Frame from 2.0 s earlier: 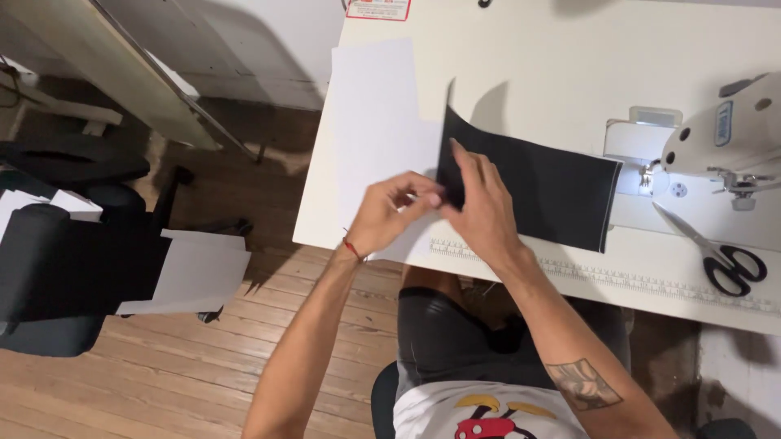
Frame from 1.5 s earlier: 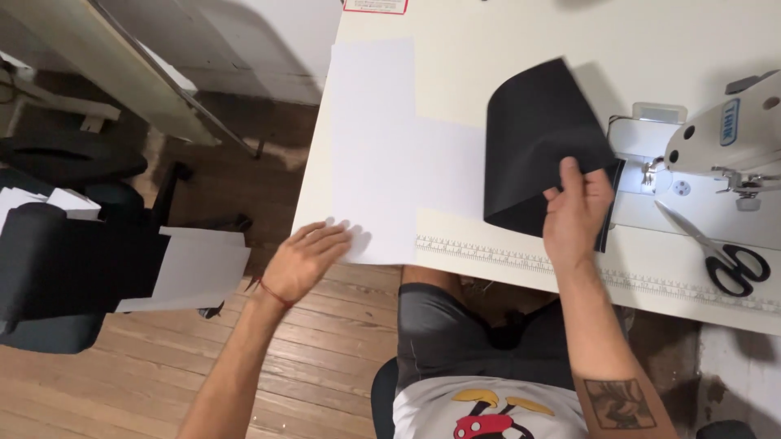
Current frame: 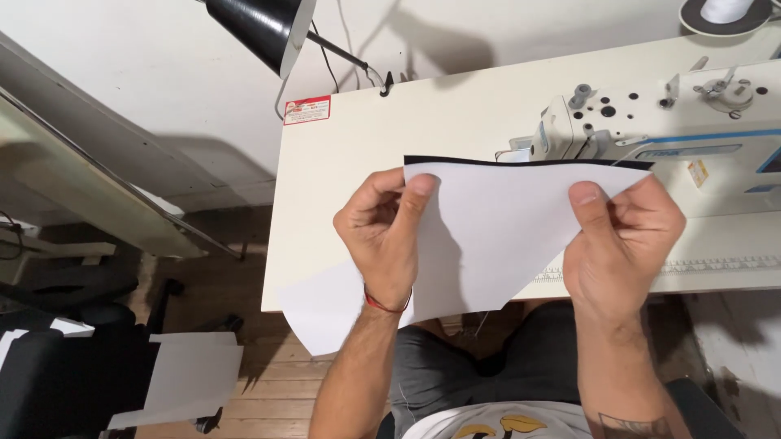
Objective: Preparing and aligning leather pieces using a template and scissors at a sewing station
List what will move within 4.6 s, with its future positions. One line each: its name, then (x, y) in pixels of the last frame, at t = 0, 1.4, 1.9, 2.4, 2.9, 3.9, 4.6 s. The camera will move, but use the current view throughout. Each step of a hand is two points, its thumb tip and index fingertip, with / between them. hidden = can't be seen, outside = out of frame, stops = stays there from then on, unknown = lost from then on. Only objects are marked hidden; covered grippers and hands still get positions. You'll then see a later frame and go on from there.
black leather piece: (527, 161) (438, 204) (430, 202) hidden hidden hidden hidden
white leather piece: (488, 238) (460, 216) (473, 207) (475, 203) (469, 204) (463, 205) (462, 203)
left hand: (427, 181)/(422, 182) (520, 202)/(517, 197) (515, 196)/(514, 195) (515, 195)/(517, 192) (520, 198)/(521, 194) (521, 192)/(522, 187) (520, 191)/(521, 189)
right hand: (580, 186)/(595, 196) (533, 255)/(551, 236) (543, 252)/(551, 242) (543, 251)/(556, 245) (546, 258)/(543, 238) (551, 251)/(547, 228) (550, 249)/(546, 226)

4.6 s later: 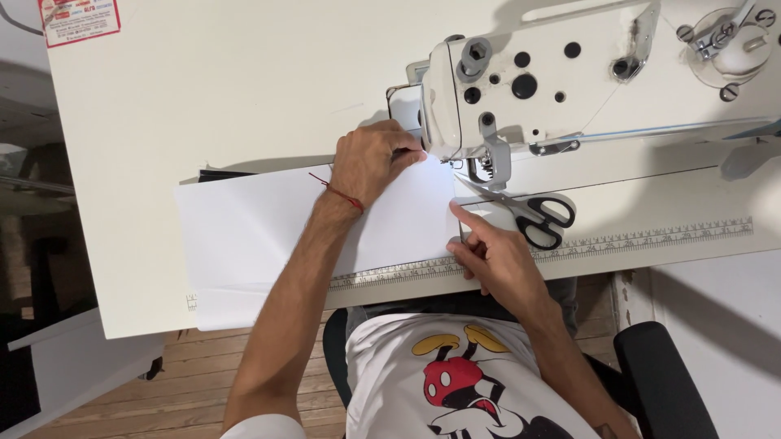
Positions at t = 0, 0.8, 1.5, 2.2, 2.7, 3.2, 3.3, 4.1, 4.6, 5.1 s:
white leather piece: (315, 226) (316, 224) (316, 225) (316, 223) (312, 228) (313, 226) (314, 225) (316, 220) (319, 216) (321, 206)
left hand: (420, 155)/(422, 152) (421, 156)/(421, 148) (450, 191)/(439, 161) (451, 196)/(440, 166) (446, 200)/(435, 168) (447, 201)/(435, 172) (446, 201)/(436, 172) (450, 195)/(439, 166) (449, 188)/(440, 165) (450, 180)/(436, 159)
right hand: (451, 249)/(449, 211) (450, 247)/(451, 210) (450, 254)/(451, 214) (541, 170)/(551, 151) (673, 195)/(679, 169) (667, 197)/(679, 167) (668, 197)/(680, 167) (514, 269)/(495, 231) (475, 273)/(460, 242) (474, 267)/(459, 231)

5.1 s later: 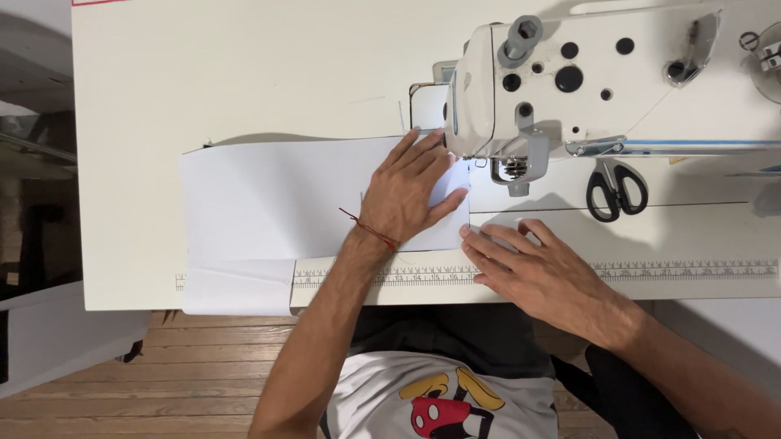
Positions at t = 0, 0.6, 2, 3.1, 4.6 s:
black leather piece: hidden hidden (291, 207) (294, 174) (294, 154)
white leather piece: (327, 198) (327, 183) (323, 151) (323, 120) (320, 100)
left hand: (465, 186)/(452, 163) (466, 174)/(454, 145) (462, 201)/(439, 133) (456, 172)/(454, 86) (448, 151)/(458, 58)
right hand: (479, 281)/(467, 241) (475, 268)/(467, 225) (476, 241)/(470, 198) (472, 217)/(464, 168) (676, 224)/(733, 186)

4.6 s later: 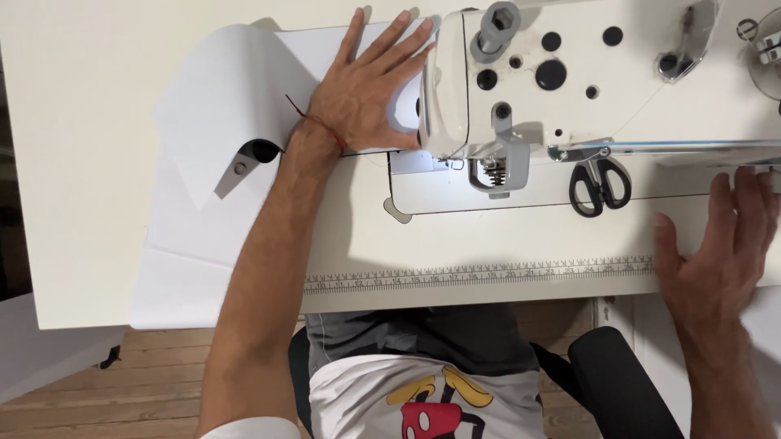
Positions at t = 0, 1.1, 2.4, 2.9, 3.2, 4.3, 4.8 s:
black-handled scissors: (593, 168) (605, 185) (377, 188) (324, 263) (273, 217) (347, 169) (348, 164)
black leather piece: (261, 151) (258, 152) hidden hidden hidden (205, 248) hidden
white leather piece: (287, 91) (294, 102) (224, 181) (219, 186) (226, 176) (226, 176) (234, 163)
left hand: (428, 144)/(436, 42) (426, 79)/(406, 23) (236, 54)/(241, 60) (219, 6)/outside (227, 20)/outside (300, 15)/(315, 5) (301, 20)/(301, 14)
right hand: (664, 217)/(722, 176) (598, 214)/(619, 182) (380, 189)/(363, 202) (350, 280)/(318, 285) (297, 227)/(259, 237) (367, 161)/(324, 185) (366, 155)/(326, 184)

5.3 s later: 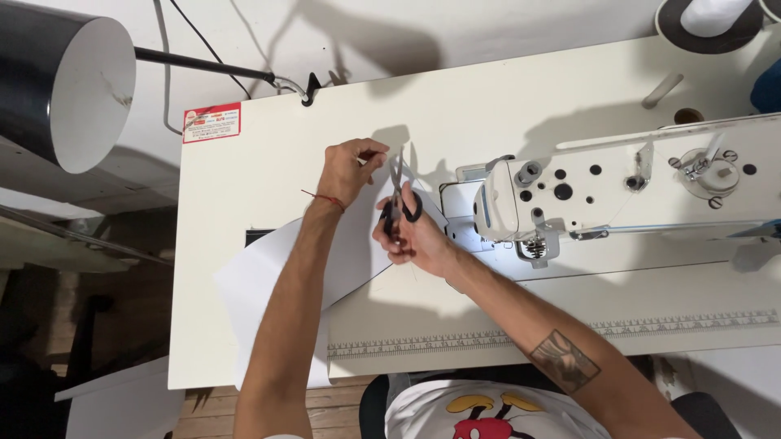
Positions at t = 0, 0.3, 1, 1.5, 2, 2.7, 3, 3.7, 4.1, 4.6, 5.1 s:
black-handled scissors: (398, 193) (390, 192) (386, 171) (421, 260) (436, 268) (422, 224) (433, 252) (587, 292) stops
white leather piece: (339, 254) (337, 252) (334, 253) (337, 244) (326, 245) (322, 243) (306, 239) (285, 253) (260, 289) (234, 295) (231, 298)
left hand: (384, 160)/(388, 150) (383, 156)/(386, 149) (366, 162)/(370, 154) (382, 149)/(376, 121) (362, 161)/(352, 156) (354, 158)/(343, 152) (308, 148)/(292, 143) (256, 164)/(237, 167) (200, 201)/(179, 209) (159, 210)/(145, 218) (147, 207)/(132, 212)
right hand: (407, 183)/(378, 207) (401, 181)/(372, 206) (390, 162)/(371, 182) (434, 267)/(399, 279) (450, 271)/(414, 286) (424, 224)/(408, 239) (428, 265)/(423, 271) (462, 321)/(457, 265) (394, 225)/(388, 221) (388, 116)/(379, 128) (358, 107)/(343, 63)

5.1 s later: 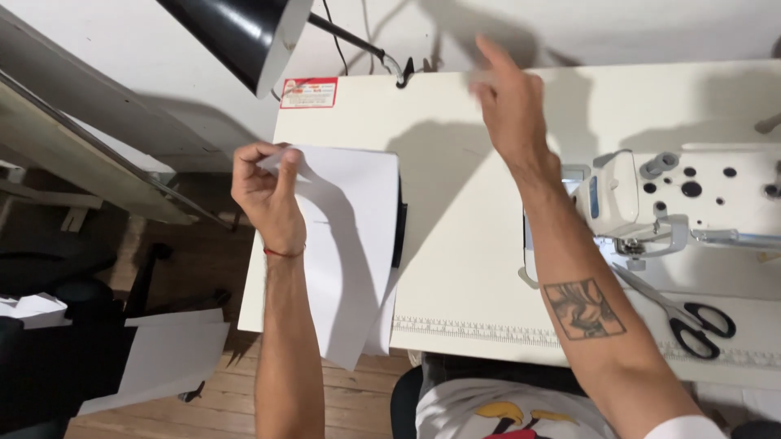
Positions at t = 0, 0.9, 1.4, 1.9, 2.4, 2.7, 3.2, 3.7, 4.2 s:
black-handled scissors: (675, 312) (675, 312) (675, 312) (675, 312) hidden hidden hidden outside outside
black leather piece: hidden (456, 214) (437, 246) (434, 298) (454, 292) (449, 278) (452, 275) (464, 277) (483, 285)
white leather piece: (344, 246) (462, 269) (468, 293) (557, 369) (729, 327) (671, 292) stops
left hand: (294, 148)/(279, 151) (361, 266)/(353, 244) (363, 290)/(356, 295) (538, 278)/(545, 292) (520, 346)/(539, 305) (504, 339)/(539, 300) (495, 338)/(555, 306) (515, 346)/(562, 311) (556, 354)/(587, 313)
right hand: (482, 91)/(479, 46) (563, 273)/(576, 258) (568, 306)/(608, 273) (513, 399)/(556, 332) (724, 341)/(779, 331) (672, 349)/(687, 347) (660, 298)/(666, 275) outside (656, 385)/(644, 359)

